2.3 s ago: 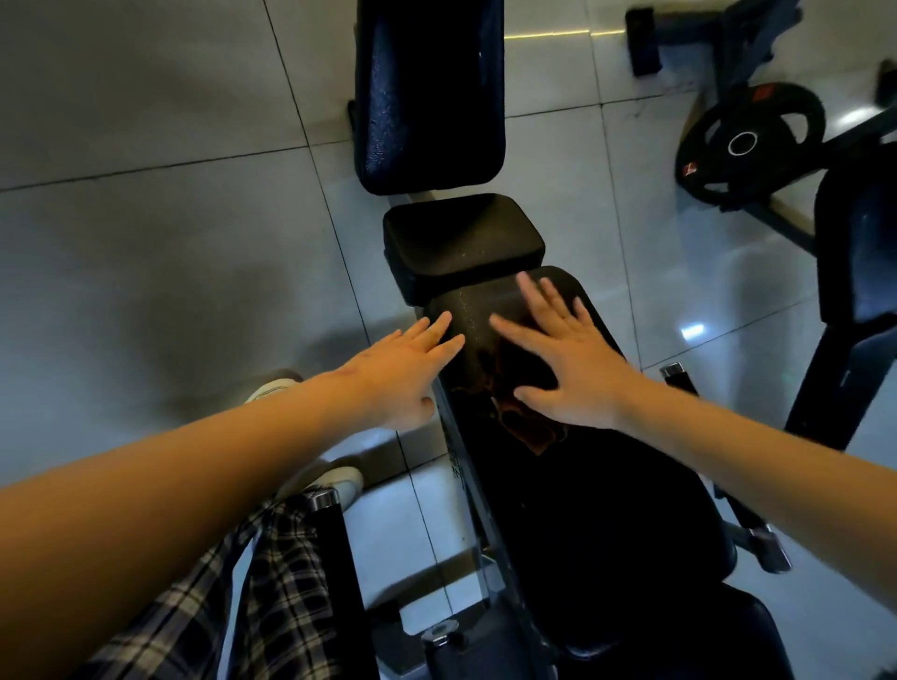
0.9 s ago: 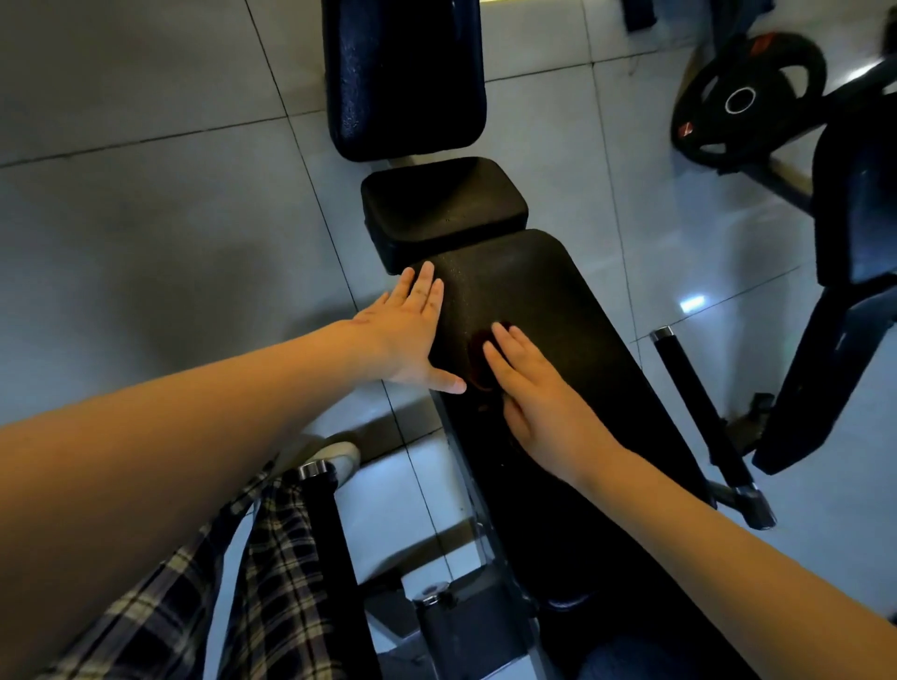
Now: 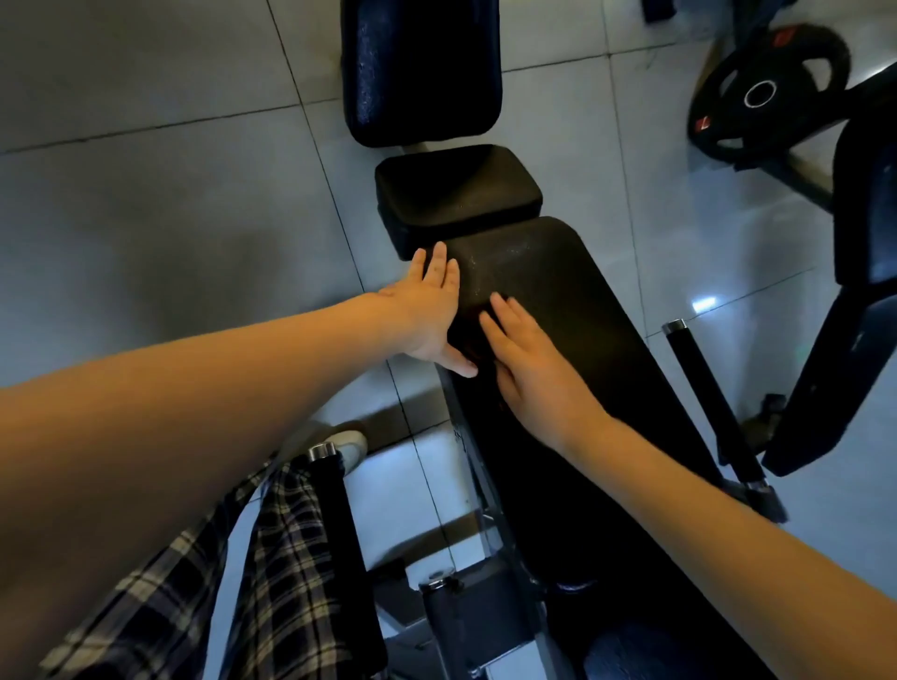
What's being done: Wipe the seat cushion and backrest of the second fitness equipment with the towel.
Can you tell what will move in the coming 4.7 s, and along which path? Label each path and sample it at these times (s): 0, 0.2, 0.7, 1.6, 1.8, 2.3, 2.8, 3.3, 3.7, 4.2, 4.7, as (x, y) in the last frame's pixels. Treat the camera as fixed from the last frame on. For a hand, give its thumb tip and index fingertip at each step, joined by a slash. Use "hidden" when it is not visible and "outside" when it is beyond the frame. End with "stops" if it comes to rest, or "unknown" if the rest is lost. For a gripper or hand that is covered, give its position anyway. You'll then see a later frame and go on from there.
dark red-brown towel: (484, 351) (484, 328) (511, 408) (511, 371) (537, 496) (523, 439) (527, 441) (545, 492) (607, 389) (589, 463) (569, 448)
left hand: (471, 371)/(452, 257) (480, 371)/(467, 256) (497, 448)/(487, 294) (502, 451)/(501, 299) (507, 462)/(537, 325) (511, 467)/(536, 323) (509, 467)/(537, 323) (518, 483)/(539, 326) (535, 497)/(537, 328) (531, 497)/(539, 327) (520, 487)/(539, 329)
right hand: (493, 352)/(485, 301) (487, 330)/(483, 280) (529, 423)/(517, 364) (522, 368)/(518, 316) (570, 543)/(536, 467) (529, 436)/(509, 380) (536, 435)/(520, 382) (567, 538)/(548, 475) (633, 395)/(634, 342) (613, 498)/(603, 435) (589, 468)/(587, 404)

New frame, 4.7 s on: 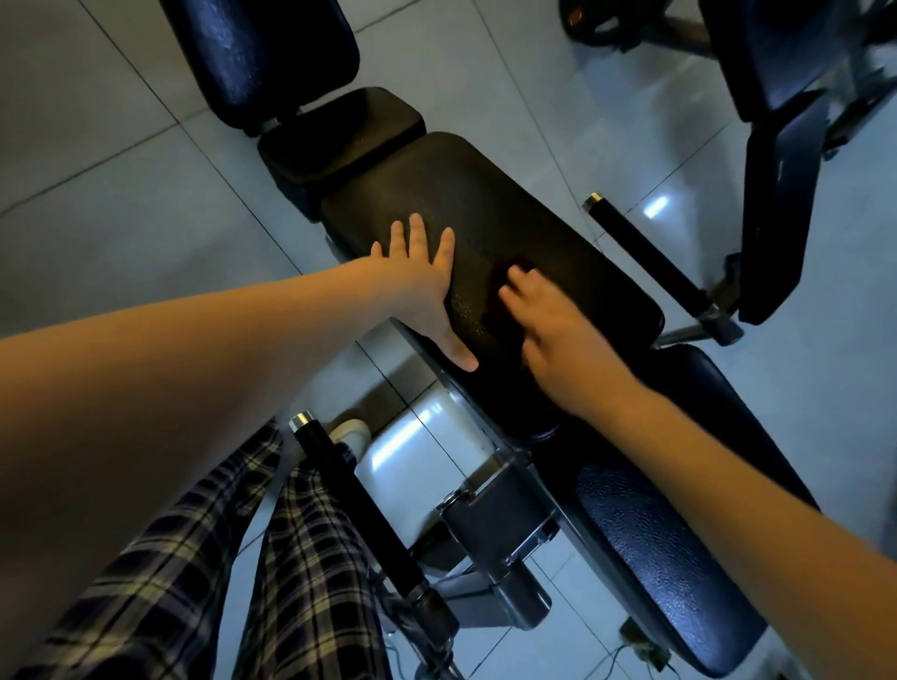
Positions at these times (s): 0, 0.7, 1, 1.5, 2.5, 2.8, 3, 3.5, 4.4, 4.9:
dark red-brown towel: (505, 317) (470, 219) (488, 298) (515, 348) (543, 308) (541, 310) (550, 298) (564, 280) (419, 361) (390, 309)
left hand: (472, 367)/(448, 228) (440, 320)/(404, 206) (439, 320)/(420, 202) (473, 340)/(544, 219) (472, 334)/(568, 241) (471, 336)/(567, 243) (474, 333)/(570, 239) (442, 319)/(552, 286) (420, 316)/(471, 328) (420, 306)/(476, 322)
right hand: (526, 326)/(504, 270) (484, 208)/(466, 170) (508, 312)/(480, 258) (530, 374)/(524, 316) (557, 318)/(572, 287) (549, 320)/(563, 293) (556, 317)/(581, 270) (565, 315)/(589, 269) (400, 336)/(424, 381) (375, 265)/(387, 316)

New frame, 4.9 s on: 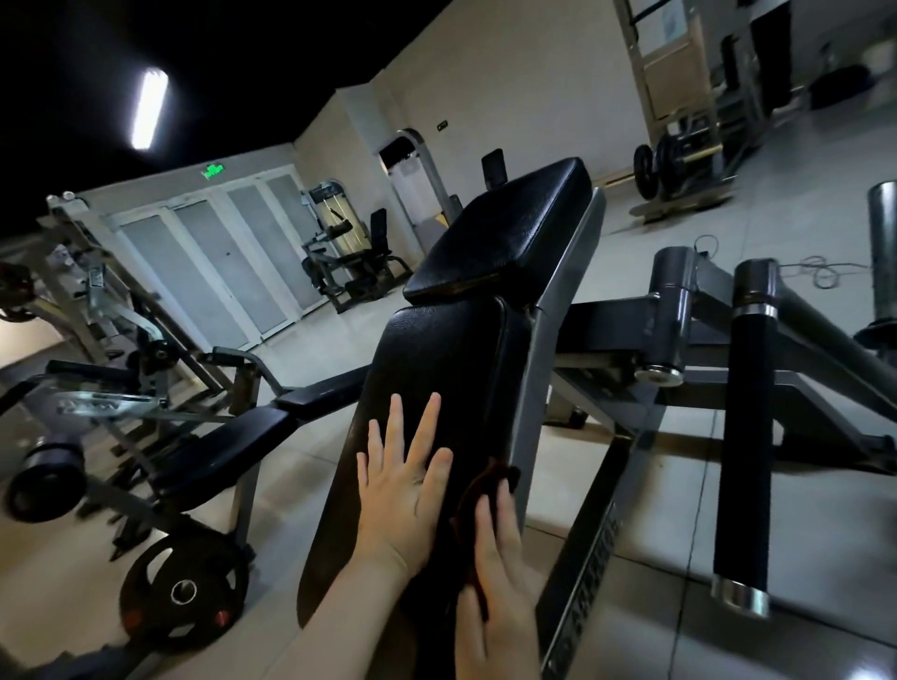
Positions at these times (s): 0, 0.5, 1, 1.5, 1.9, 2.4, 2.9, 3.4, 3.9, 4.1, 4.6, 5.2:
dark red-brown towel: (476, 505) (493, 398) (496, 334) (488, 419) (481, 399) (509, 365) (445, 635) (487, 452) (489, 573) (489, 437) (480, 672) outside
left hand: (445, 451)/(436, 394) (447, 450)/(436, 391) (443, 452)/(435, 397) (444, 452)/(432, 395) (445, 443)/(433, 387) (445, 443)/(434, 390) (446, 444)/(433, 397) (442, 560)/(430, 440) (422, 614)/(432, 440) (423, 615)/(431, 441) (425, 617)/(429, 443) (423, 606)/(398, 480)
right hand: (443, 567)/(476, 488) (486, 456)/(502, 385) (508, 346)/(522, 286) (498, 469)/(518, 391) (476, 467)/(490, 390) (518, 381)/(539, 320) outside/(460, 595) (481, 507)/(500, 431) (506, 575)/(520, 487) (494, 474)/(513, 403) (496, 656)/(521, 575) outside/(435, 617)

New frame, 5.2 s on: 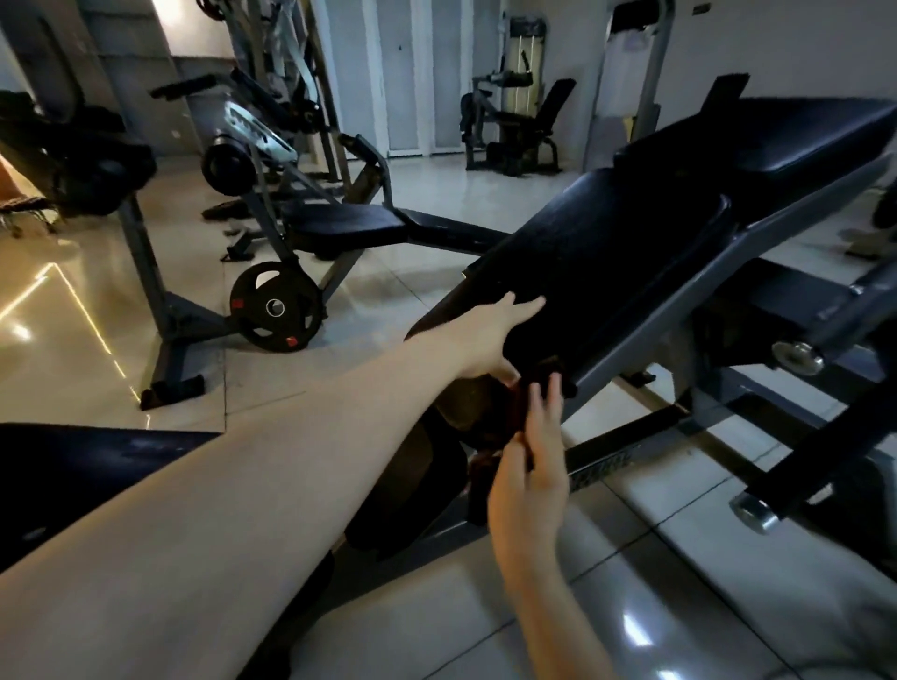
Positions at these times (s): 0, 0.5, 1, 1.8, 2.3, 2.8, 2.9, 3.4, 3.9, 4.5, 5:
dark red-brown towel: (510, 428) (540, 263) (520, 252) (439, 311) (456, 417) (349, 423) (349, 425) (350, 402) (358, 400) (393, 449) (396, 450)
left hand: (514, 378)/(540, 290) (496, 458)/(468, 367) (462, 457)/(429, 378) (440, 486)/(398, 414) (423, 464)/(370, 408) (328, 379)/(335, 389) (322, 381)/(327, 393) (300, 360)/(323, 369) (284, 355)/(296, 368) (330, 455)/(318, 469) (364, 529)/(345, 493)
right hand: (511, 439)/(538, 378) (528, 293)/(528, 279) (528, 236)/(506, 237) (436, 288)/(408, 288) (423, 404)/(389, 417) (351, 403)/(348, 413) (371, 421)/(353, 418) (377, 375)/(355, 358) (400, 392)/(390, 382) (383, 389)/(384, 360) (365, 502)/(347, 450)

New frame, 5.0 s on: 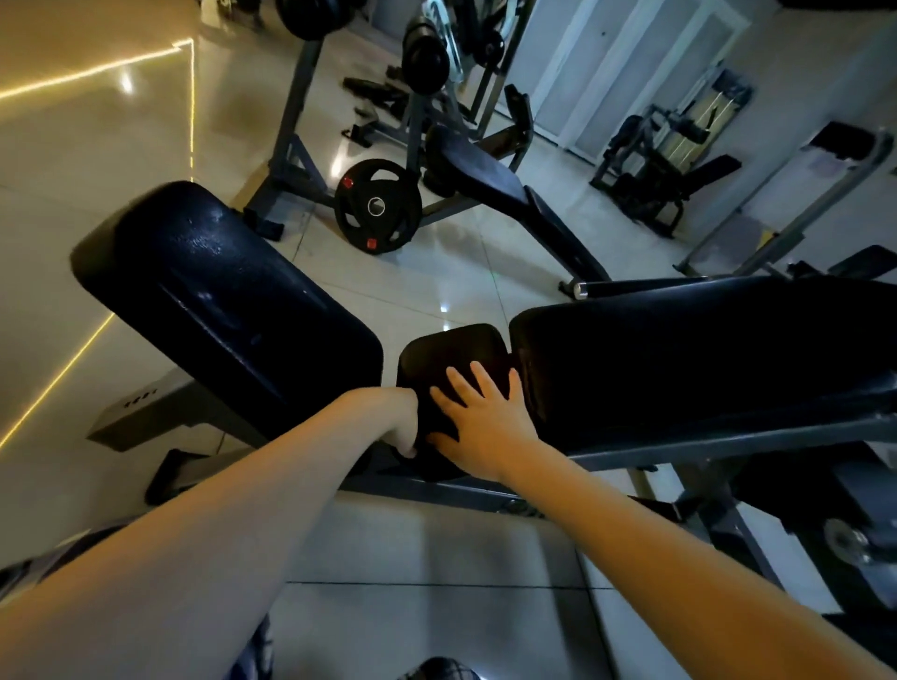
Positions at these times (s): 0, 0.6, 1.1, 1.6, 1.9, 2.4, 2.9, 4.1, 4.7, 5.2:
dark red-brown towel: (474, 407) (455, 369) (466, 375) (453, 354) (451, 368) (463, 405) (442, 363) (465, 414) (441, 368) (466, 380)
left hand: (416, 451)/(406, 412) (431, 449)/(416, 409) (426, 459)/(406, 423) (423, 463)/(407, 431) (399, 478)/(403, 388) (301, 462)/(366, 393) (330, 474)/(375, 391) (332, 469)/(376, 393) (331, 474)/(370, 393) (336, 478)/(375, 396)
right hand: (429, 431)/(431, 379) (431, 371)/(429, 340) (446, 392)/(431, 362) (429, 364)/(418, 339) (425, 381)/(406, 359) (423, 445)/(410, 403) (393, 384)/(386, 354) (444, 459)/(402, 438) (429, 386)/(401, 362) (464, 388)/(437, 357)

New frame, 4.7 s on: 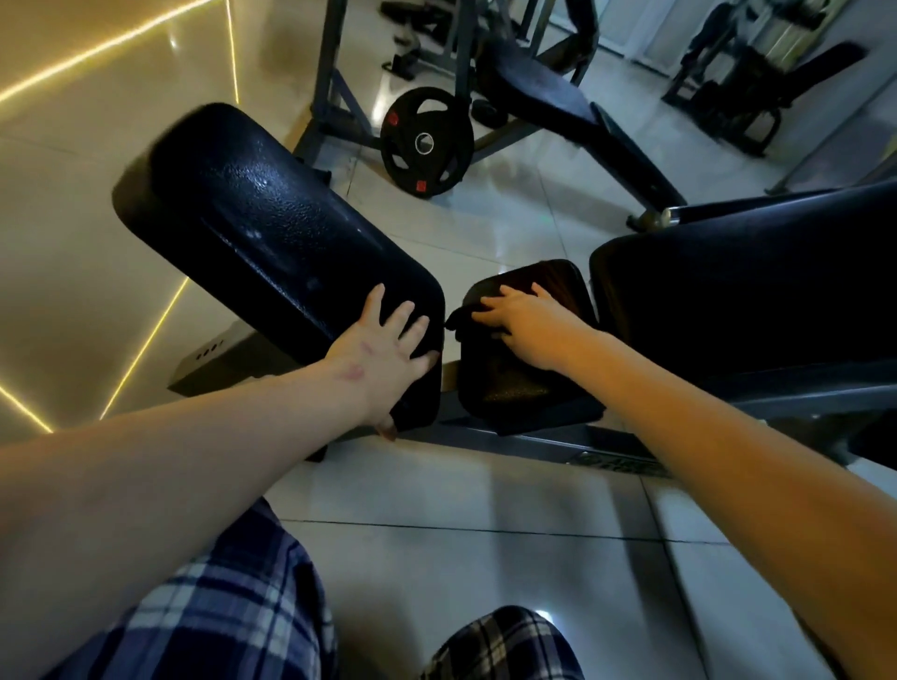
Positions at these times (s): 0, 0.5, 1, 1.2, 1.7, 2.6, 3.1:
dark red-brown towel: (513, 311) (543, 324) (557, 350) (578, 394) (606, 232) (465, 23) (446, 16)
left hand: (400, 425)/(437, 340) (405, 430)/(442, 344) (407, 433)/(445, 347) (459, 419)/(446, 356) (569, 222)/(574, 214) outside outside
right hand: (501, 331)/(468, 306) (541, 333)/(510, 299) (555, 376)/(514, 343) (565, 379)/(535, 354) (650, 152)/(633, 153) (525, 70)/(373, 88) outside

